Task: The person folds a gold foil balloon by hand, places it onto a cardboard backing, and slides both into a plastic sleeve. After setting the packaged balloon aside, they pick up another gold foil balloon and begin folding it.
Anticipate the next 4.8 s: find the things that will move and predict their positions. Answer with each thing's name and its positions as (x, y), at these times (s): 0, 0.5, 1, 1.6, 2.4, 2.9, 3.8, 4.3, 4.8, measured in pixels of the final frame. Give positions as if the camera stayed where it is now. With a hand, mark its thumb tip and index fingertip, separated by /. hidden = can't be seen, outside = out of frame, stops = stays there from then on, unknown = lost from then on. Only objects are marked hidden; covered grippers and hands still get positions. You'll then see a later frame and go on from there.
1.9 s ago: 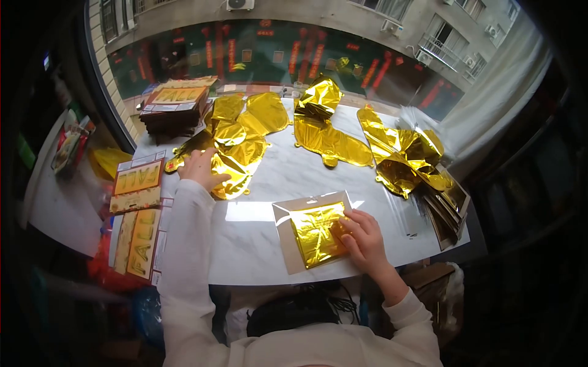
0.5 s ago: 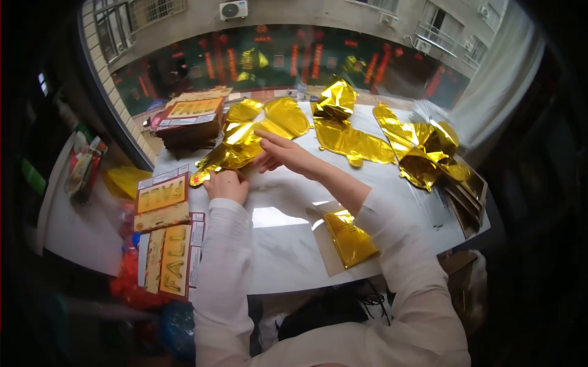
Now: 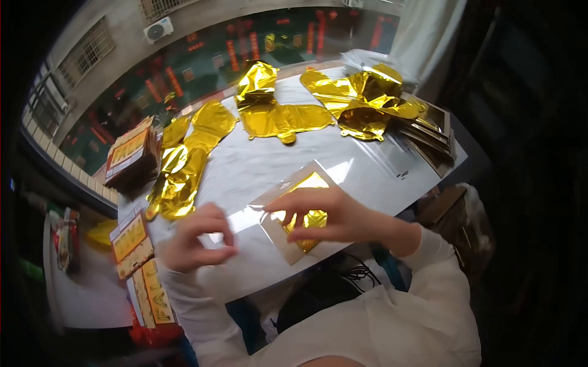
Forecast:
packaged gold balloon on cardboard in plastic sleeve: (301, 213) (308, 205) (306, 200) (309, 201) (307, 201) (304, 200) hidden hidden (307, 201)
left hand: (234, 251)/(225, 245) (335, 247)/(330, 229) (320, 232)/(322, 217) (313, 237)/(327, 210) (305, 212)/(320, 205) (285, 260)/(289, 242) unknown
right hand: (290, 235)/(273, 217) (368, 237)/(366, 230) (378, 225)/(377, 219) (360, 216)/(362, 213) (295, 278)/(288, 267) (299, 258)/(298, 251) (367, 221)/(368, 217) (369, 227)/(371, 223) (360, 234)/(363, 230)

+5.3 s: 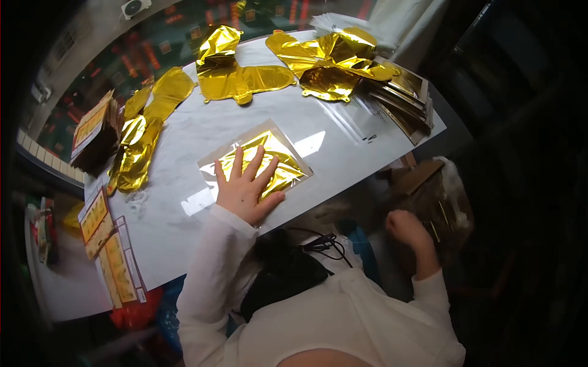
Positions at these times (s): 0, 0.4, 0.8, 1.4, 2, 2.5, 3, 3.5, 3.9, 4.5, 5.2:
packaged gold balloon on cardboard in plastic sleeve: (257, 167) (243, 175) (243, 175) (243, 175) (243, 175) (243, 175) (243, 175) (243, 175) (243, 175) (243, 175) (251, 181)
left hand: (281, 198)/(275, 159) (260, 222)/(252, 183) (247, 254)/(239, 213) (249, 247)/(233, 209) (238, 275)/(232, 269) (235, 273)/(228, 258) (205, 234)/(203, 222) (218, 236)/(223, 228) (194, 174)/(205, 170) (234, 287)/(224, 276) (241, 251)/(239, 243)
right hand: (389, 228)/(388, 226) (399, 197)/(399, 197) (328, 220)/(326, 216) (312, 222)/(305, 214) (354, 216)/(356, 200) (308, 209)/(308, 196) (315, 196)/(312, 185) (314, 197)/(312, 185) (314, 184)/(312, 168) (346, 232)/(339, 211) (311, 216)/(307, 205)

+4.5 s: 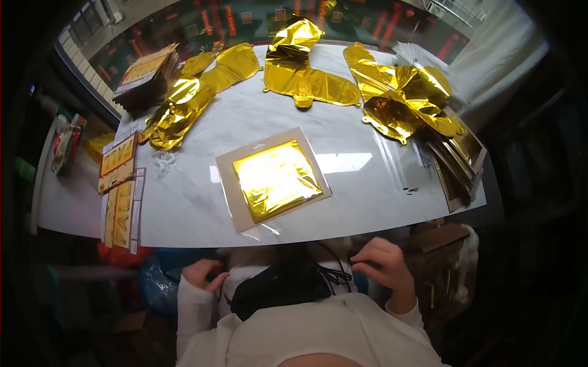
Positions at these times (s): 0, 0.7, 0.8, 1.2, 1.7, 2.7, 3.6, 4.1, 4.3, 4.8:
packaged gold balloon on cardboard in plastic sleeve: (275, 177) (282, 193) (283, 192) (280, 184) (291, 194) (295, 194) (284, 193) (382, 190) (491, 154) (470, 147)
left hand: (223, 275)/(218, 262) (244, 250)/(244, 244) (243, 253)/(238, 248) (264, 241)/(225, 239) (252, 245)/(250, 244) (244, 231)/(231, 227) (246, 230)/(227, 202) (274, 195)/(275, 150) (347, 164)/(372, 156) (400, 99)/(406, 82)
right hand: (350, 274)/(352, 251) (324, 245)/(324, 234) (326, 239)/(326, 233) (333, 219)/(331, 216) (341, 237)/(343, 228) (341, 221)/(346, 213) (329, 224)/(346, 195) (420, 205)/(425, 194) (503, 186)/(511, 183) (491, 166)/(493, 167)

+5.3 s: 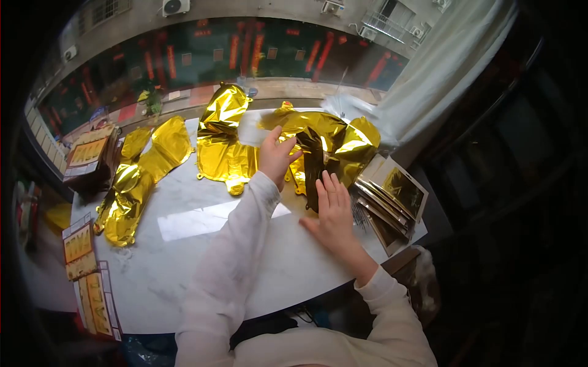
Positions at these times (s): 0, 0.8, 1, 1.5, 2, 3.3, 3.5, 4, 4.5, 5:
gold foil letter A balloon: (314, 142) (330, 160) (271, 217) (179, 229) (234, 249) (245, 247) (245, 239) stops
left hand: (294, 138)/(283, 126) (351, 194)/(279, 101) (319, 262)/(270, 174) (232, 252)/(226, 238) (205, 322)/(208, 313) (237, 213)/(227, 190) stops
right hand: (309, 217)/(321, 181) (347, 109)/(349, 89) (264, 171)/(263, 160) (141, 221)/(124, 217) (301, 257)/(295, 254) (233, 199)/(225, 190) (241, 195)/(238, 189) (241, 179)/(242, 180) (243, 176)/(246, 170) (235, 193)/(237, 188)

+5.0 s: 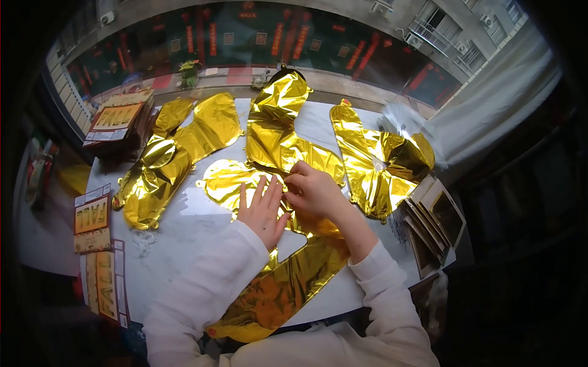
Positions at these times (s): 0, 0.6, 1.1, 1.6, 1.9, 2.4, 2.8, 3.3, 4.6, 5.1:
gold foil letter L balloon: (280, 147) (279, 147) (278, 147) (301, 100) (447, 77) (367, 287) (282, 275) (276, 267) (261, 252) (261, 251)
left hand: (286, 216)/(278, 185) (286, 216)/(276, 179) (285, 198)/(282, 172) (280, 195)/(279, 172) (281, 195)/(278, 172) (280, 186)/(313, 186) (236, 252)/(240, 233) (223, 256)/(224, 248) (188, 247)/(185, 224) (183, 251)/(180, 230)
right hand: (288, 192)/(290, 186) (289, 184)/(294, 181) (296, 170)/(299, 173) (361, 94)/(357, 93) (502, 80)/(496, 74) (329, 205)/(325, 208) (354, 227)/(353, 221) (368, 244)/(373, 243) (353, 233)/(349, 227) (355, 233)/(351, 228)

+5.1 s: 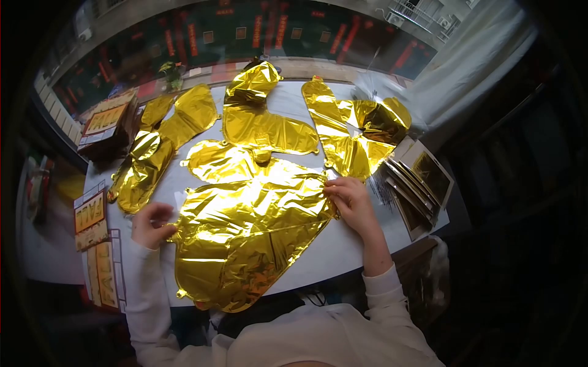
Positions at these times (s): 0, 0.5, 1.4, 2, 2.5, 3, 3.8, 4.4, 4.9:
gold foil letter L balloon: (241, 218) (209, 238) stops
gold foil letter F balloon: (145, 161) (147, 158) (178, 41) (156, 227) (236, 242) (248, 232) (231, 239) stops
left hand: (173, 230)/(169, 211) (133, 188)/(131, 177) (106, 201)/(99, 189) (136, 267)/(89, 168) (176, 260)/(181, 237) (156, 243)/(162, 243) (192, 310)/(185, 303) (193, 309)/(189, 302) (193, 309)/(190, 300)
right hand: (333, 196)/(328, 191) (258, 207)/(250, 197) (178, 29)/(188, 24) (196, 281)/(188, 271) (281, 287)/(236, 201) (335, 207)/(330, 188) (270, 227)/(251, 206) unknown

